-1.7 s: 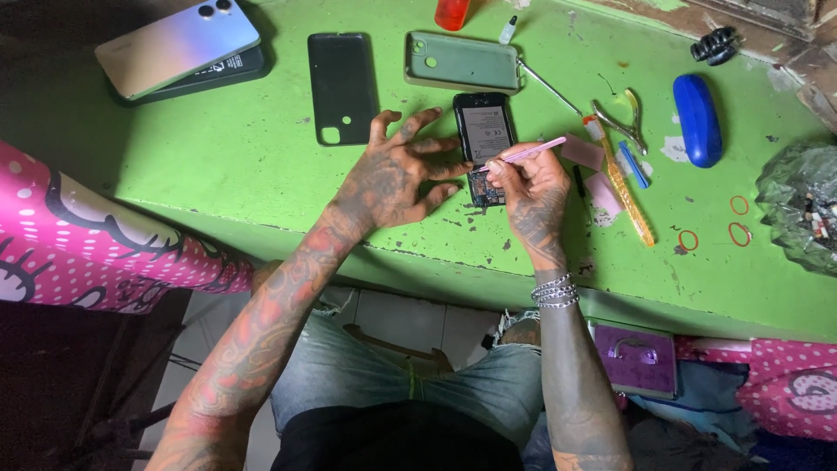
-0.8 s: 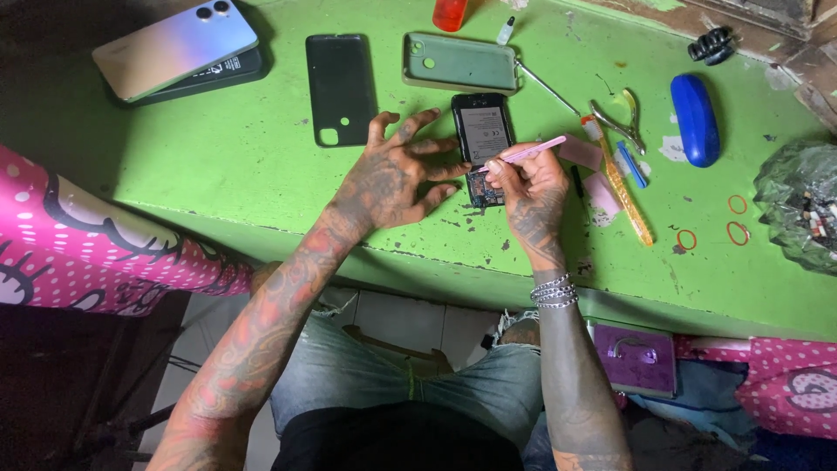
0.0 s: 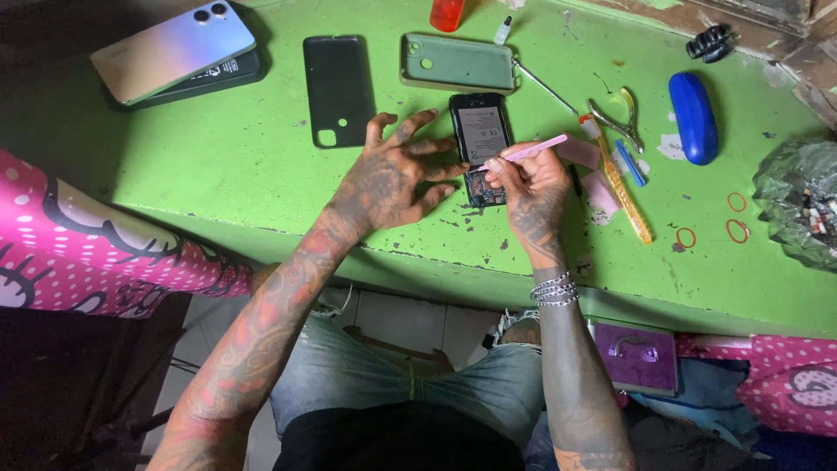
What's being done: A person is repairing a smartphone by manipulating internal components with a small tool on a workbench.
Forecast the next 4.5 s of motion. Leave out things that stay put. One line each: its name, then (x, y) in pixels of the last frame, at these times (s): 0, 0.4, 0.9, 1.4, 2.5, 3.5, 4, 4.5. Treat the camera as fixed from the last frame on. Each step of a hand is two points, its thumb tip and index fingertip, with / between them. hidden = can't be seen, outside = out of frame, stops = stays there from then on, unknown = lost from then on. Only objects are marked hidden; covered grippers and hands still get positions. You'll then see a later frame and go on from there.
left hand: (450, 190)/(462, 173) (449, 190)/(463, 172) (450, 191)/(459, 155) (453, 192)/(463, 167) (456, 190)/(470, 149) stops
right hand: (493, 156)/(505, 153) (488, 158)/(503, 155) (488, 157)/(503, 154) (499, 153)/(512, 145) (493, 143)/(504, 135) (489, 143)/(498, 138) (489, 145)/(494, 138) (484, 147)/(490, 141)

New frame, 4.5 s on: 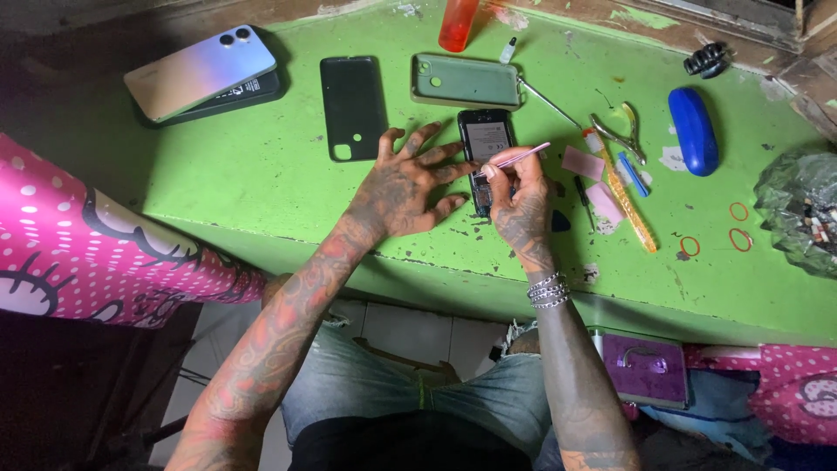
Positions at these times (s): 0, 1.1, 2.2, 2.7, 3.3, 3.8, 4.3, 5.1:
pink tweezers: (514, 158) (547, 160) (580, 161) (607, 174) (563, 162) (557, 163) (554, 177) (546, 174)
opened black smartphone: (490, 161) (490, 161) (499, 171) (498, 187) (482, 172) (479, 168) (484, 163) (484, 162)
left hand: (461, 202)/(472, 169) (463, 183)/(442, 158) (484, 197)/(517, 140) (482, 215)/(478, 159) (468, 173)/(464, 148) (463, 197)/(462, 144) (463, 169)/(458, 145) (469, 172)/(464, 140)
right hand: (488, 162)/(494, 157) (524, 155)/(534, 150) (558, 150)/(571, 142) (585, 159)/(598, 153) (535, 158)/(540, 151) (536, 161)/(536, 152) (525, 175)/(527, 171) (519, 175)/(523, 166)

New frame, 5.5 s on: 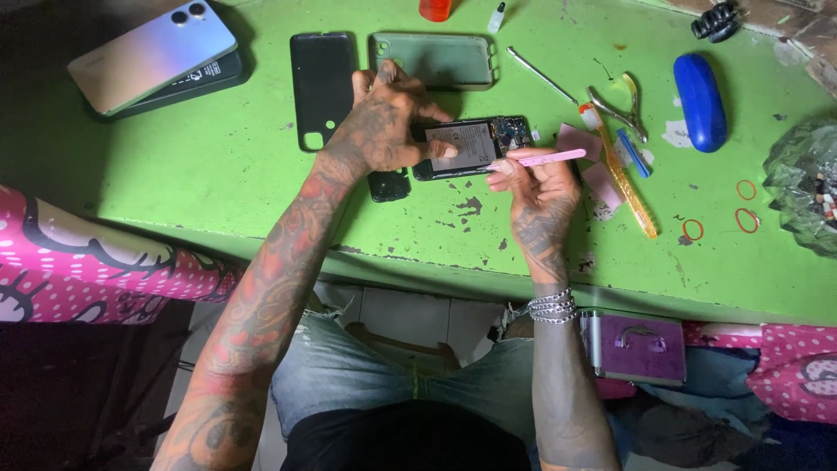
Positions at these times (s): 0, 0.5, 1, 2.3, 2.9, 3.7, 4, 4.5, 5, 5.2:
pink tweezers: (538, 160) (510, 166) (565, 158) (658, 169) (670, 193) hidden hidden hidden (638, 206) (638, 206)
opened black smartphone: (471, 147) (472, 149) (472, 148) (492, 151) (509, 153) (507, 160) (500, 160) (485, 165) (483, 166) (484, 158)
left hand: (453, 157)/(449, 122) (458, 158)/(452, 123) (457, 158)/(453, 123) (449, 159)/(451, 130) (482, 184)/(464, 135) (460, 182)/(449, 145) (458, 196)/(430, 139) (444, 189)/(458, 131) (437, 148)/(448, 106) (433, 135)/(439, 103)
right hand: (504, 160)/(510, 152) (486, 168)/(487, 162) (541, 153)/(542, 151) (587, 162)/(598, 137) (603, 216)/(610, 190) (565, 190)/(588, 165) (509, 196)/(512, 121) (495, 197)/(498, 138) (450, 202)/(500, 163) (546, 169)/(560, 162)

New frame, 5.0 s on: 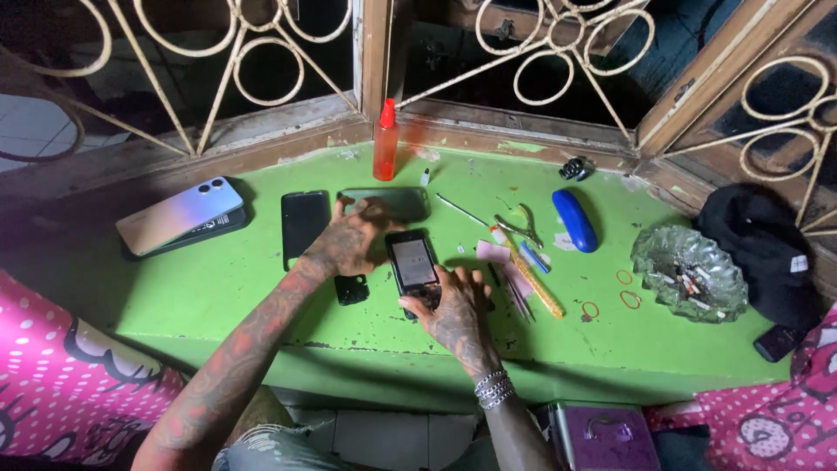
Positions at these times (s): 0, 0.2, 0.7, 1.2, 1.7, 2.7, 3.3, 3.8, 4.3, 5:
orange toothbrush: (528, 273) (528, 273) (522, 262) (478, 292) (471, 297) (445, 301) (454, 300) (453, 310) (454, 305) (478, 301)
left hand: (388, 262)/(394, 233) (385, 254)/(388, 232) (411, 311)/(412, 269) (407, 307)/(414, 270) (410, 307)/(417, 278) (412, 323)/(419, 277) stops
right hand: (400, 301)/(438, 270) (471, 272)/(478, 266) (542, 293)/(540, 286) (497, 313)/(494, 305) (498, 311)/(492, 305) (466, 308)/(462, 303) (479, 312)/(477, 306) (474, 320)/(472, 313) (475, 315)/(473, 307) (503, 317)/(503, 308)

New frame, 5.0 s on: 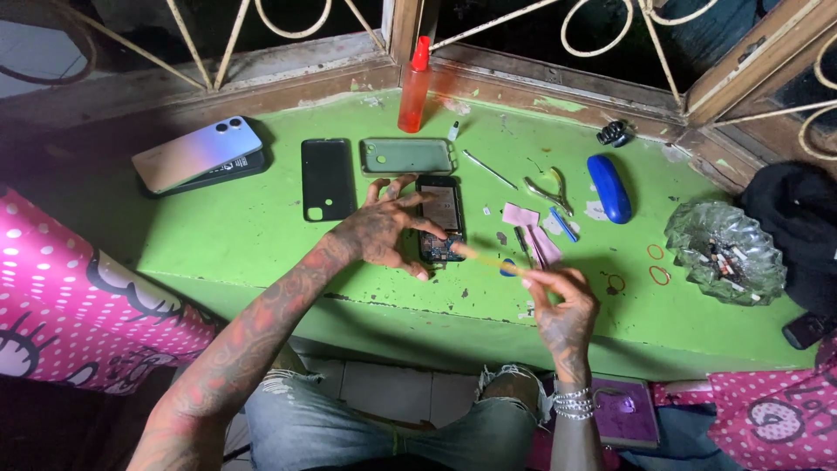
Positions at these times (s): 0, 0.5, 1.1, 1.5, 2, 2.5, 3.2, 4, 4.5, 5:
orange toothbrush: (504, 266) (518, 269) (514, 264) (509, 259) (577, 249) (572, 248) (580, 262) stops
left hand: (429, 285)/(441, 239) (429, 283)/(441, 237) (429, 283)/(442, 238) (429, 282)/(441, 238) (434, 278)/(446, 236) (368, 262)/(368, 217) (374, 264)/(373, 211) (376, 267)/(378, 215) (375, 266)/(378, 212) (374, 264)/(369, 205)
right hand: (527, 284)/(528, 275) (542, 286)/(543, 277) (535, 285)/(537, 275) (530, 282)/(528, 273) (595, 272)/(596, 268) (578, 265)/(587, 257) (457, 254)/(456, 246) (439, 202)/(422, 188) (462, 221)/(416, 200) (472, 242)/(441, 201)

